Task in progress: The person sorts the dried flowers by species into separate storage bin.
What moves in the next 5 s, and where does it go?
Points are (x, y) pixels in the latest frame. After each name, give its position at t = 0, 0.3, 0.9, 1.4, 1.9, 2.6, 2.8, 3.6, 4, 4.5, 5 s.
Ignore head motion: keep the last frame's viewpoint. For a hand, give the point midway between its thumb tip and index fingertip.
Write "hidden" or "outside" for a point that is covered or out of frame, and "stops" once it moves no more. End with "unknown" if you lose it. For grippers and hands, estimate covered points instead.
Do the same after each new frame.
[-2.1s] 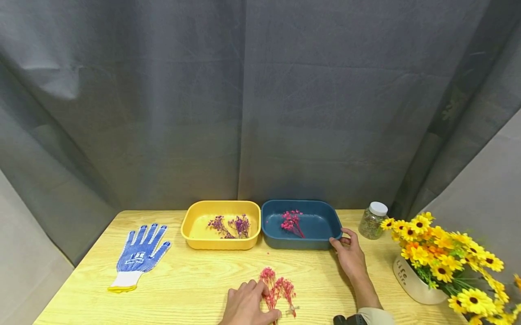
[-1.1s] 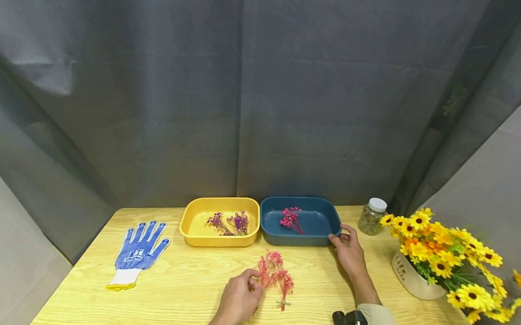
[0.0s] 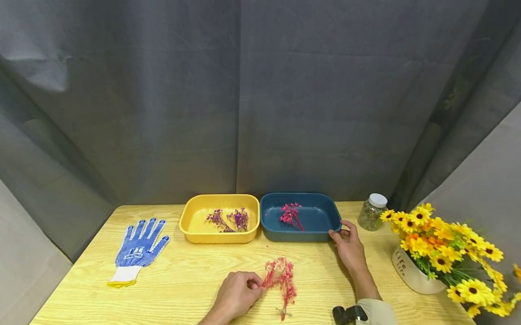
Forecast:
large pink dried flower sprig: (274, 273) (268, 258) (268, 261) (268, 261) (269, 258) (271, 241) (273, 235) (280, 214) (281, 207) (285, 213) (280, 215)
small pink dried flower sprig: (287, 292) (280, 270) (274, 267) stops
left hand: (273, 286) (275, 276) (274, 279) (275, 277) (276, 275) (278, 256) (279, 250) (285, 221) (287, 211) (289, 210) (282, 219)

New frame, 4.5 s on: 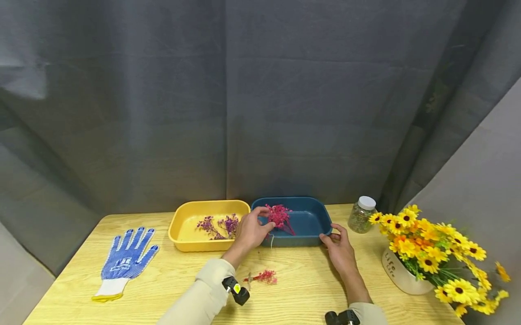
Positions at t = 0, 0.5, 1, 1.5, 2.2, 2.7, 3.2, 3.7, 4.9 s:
small pink dried flower sprig: (265, 276) (265, 276) (265, 276) (265, 276) (265, 276) (265, 276) (263, 275) (263, 267) (264, 227)
left hand: (280, 214) (273, 224) (262, 238) (263, 254) (263, 267) (261, 272) (261, 277) (264, 276) (270, 232)

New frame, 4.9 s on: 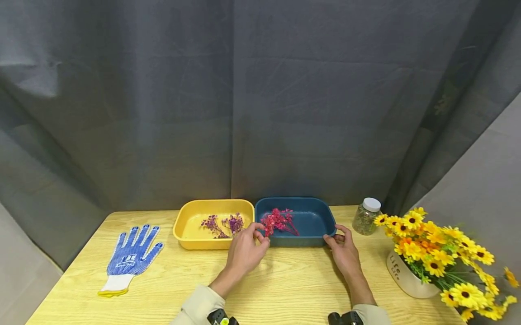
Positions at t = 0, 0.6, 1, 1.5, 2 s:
small pink dried flower sprig: (268, 227) (271, 209) (274, 206) (274, 216) (274, 216)
left hand: (273, 232) (276, 217) (280, 212) (281, 211) (278, 223)

